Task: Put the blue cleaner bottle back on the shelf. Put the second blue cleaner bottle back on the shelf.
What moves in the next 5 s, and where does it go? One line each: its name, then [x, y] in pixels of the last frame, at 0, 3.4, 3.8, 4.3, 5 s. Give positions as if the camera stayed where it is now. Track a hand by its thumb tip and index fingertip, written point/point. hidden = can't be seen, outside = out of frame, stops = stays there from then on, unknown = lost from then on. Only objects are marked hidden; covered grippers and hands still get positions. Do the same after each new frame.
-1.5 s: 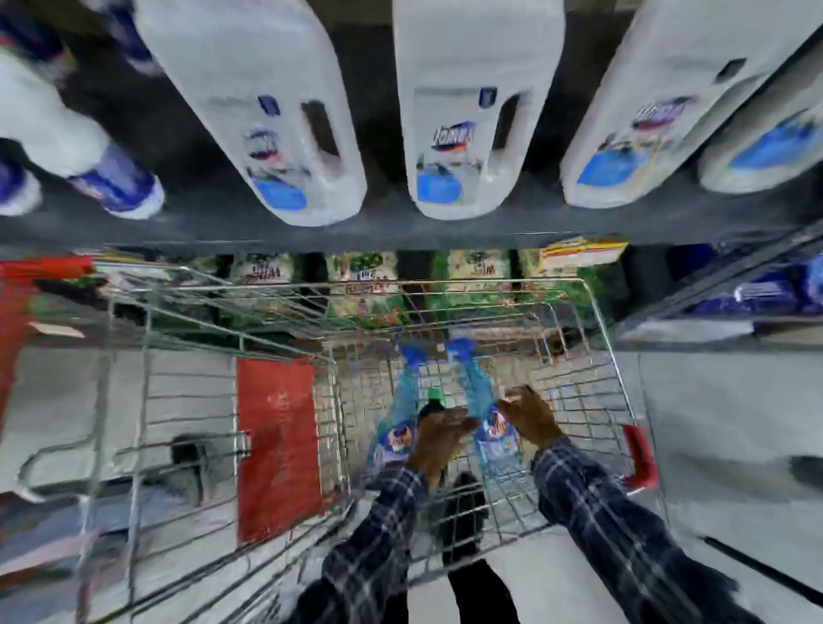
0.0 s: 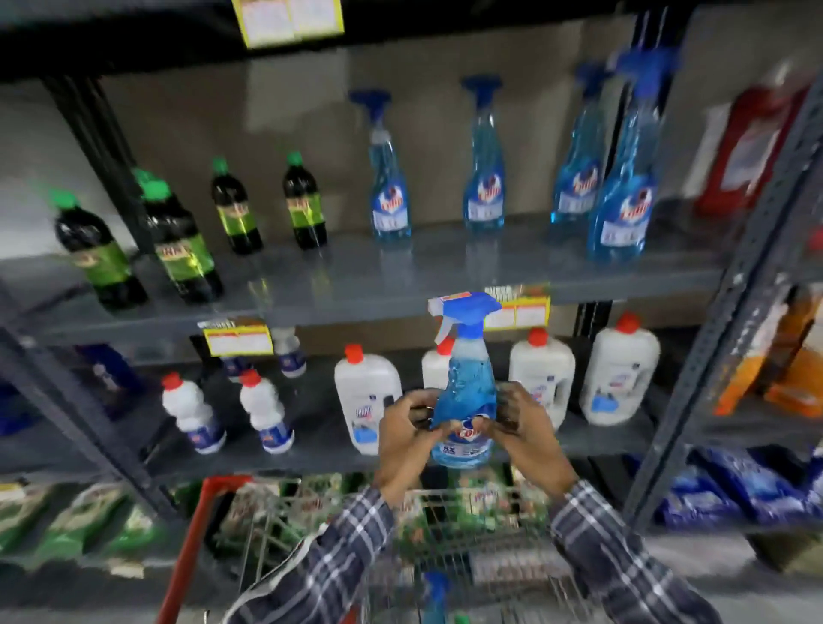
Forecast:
blue Colin spray bottle: [467, 390] hidden hidden [503, 199] [503, 199]
blue Colin spray bottle: [436, 602] outside [422, 610] [424, 437] [404, 214]
left hand: [457, 428]/[442, 401] outside outside [408, 487]/[400, 465] [390, 253]/[383, 226]
right hand: [477, 424]/[486, 398] outside outside [441, 487]/[447, 460] [417, 246]/[421, 226]

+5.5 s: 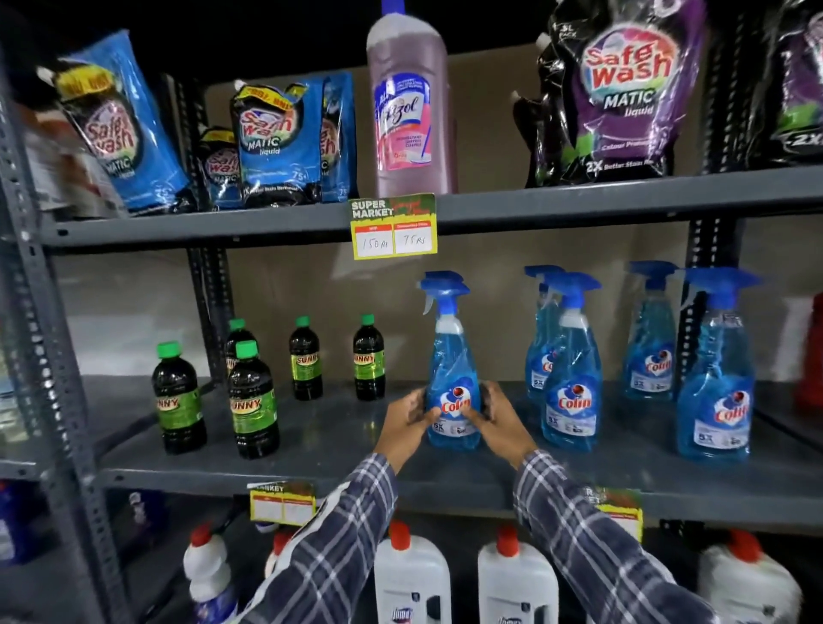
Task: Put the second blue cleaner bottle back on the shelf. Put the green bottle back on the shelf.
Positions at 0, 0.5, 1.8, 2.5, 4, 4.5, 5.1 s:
dark bottle with green cap and label: hidden hidden outside outside [345, 397] stops
left hand: [440, 415]/[437, 394] [424, 438]/[404, 402] outside outside [328, 449]/[340, 407] [337, 456]/[335, 419] [331, 459]/[335, 421]
right hand: [461, 409]/[469, 390] [474, 436]/[490, 402] outside outside [349, 420]/[364, 401] [351, 446]/[351, 422] [340, 445]/[351, 421]

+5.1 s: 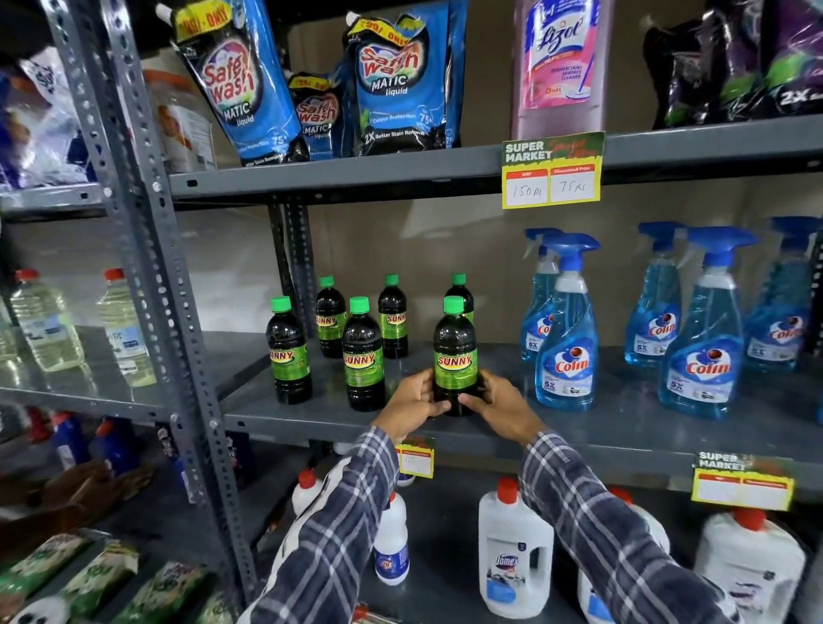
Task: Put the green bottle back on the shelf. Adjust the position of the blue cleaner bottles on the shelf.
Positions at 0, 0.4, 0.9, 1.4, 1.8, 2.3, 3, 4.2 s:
blue Colin spray bottle: [706, 335] [706, 335] [706, 335] [706, 335] [706, 335] [706, 335] [688, 335] [710, 345]
blue Colin spray bottle: [567, 335] [567, 335] [560, 334] [566, 339] [569, 338] [582, 343] stops
left hand: [448, 413]/[445, 378] [479, 395]/[466, 364] [550, 398]/[553, 362] [558, 411]/[545, 384] [561, 410]/[544, 379] [601, 377]/[574, 347] [681, 399]/[680, 371] [720, 416]/[684, 379]
right hand: [456, 401]/[459, 379] [554, 387]/[556, 371] [571, 397]/[585, 374] [586, 407]/[591, 382] [587, 406]/[593, 382] [648, 385]/[657, 357] [714, 399]/[715, 378] [758, 349]/[755, 326]

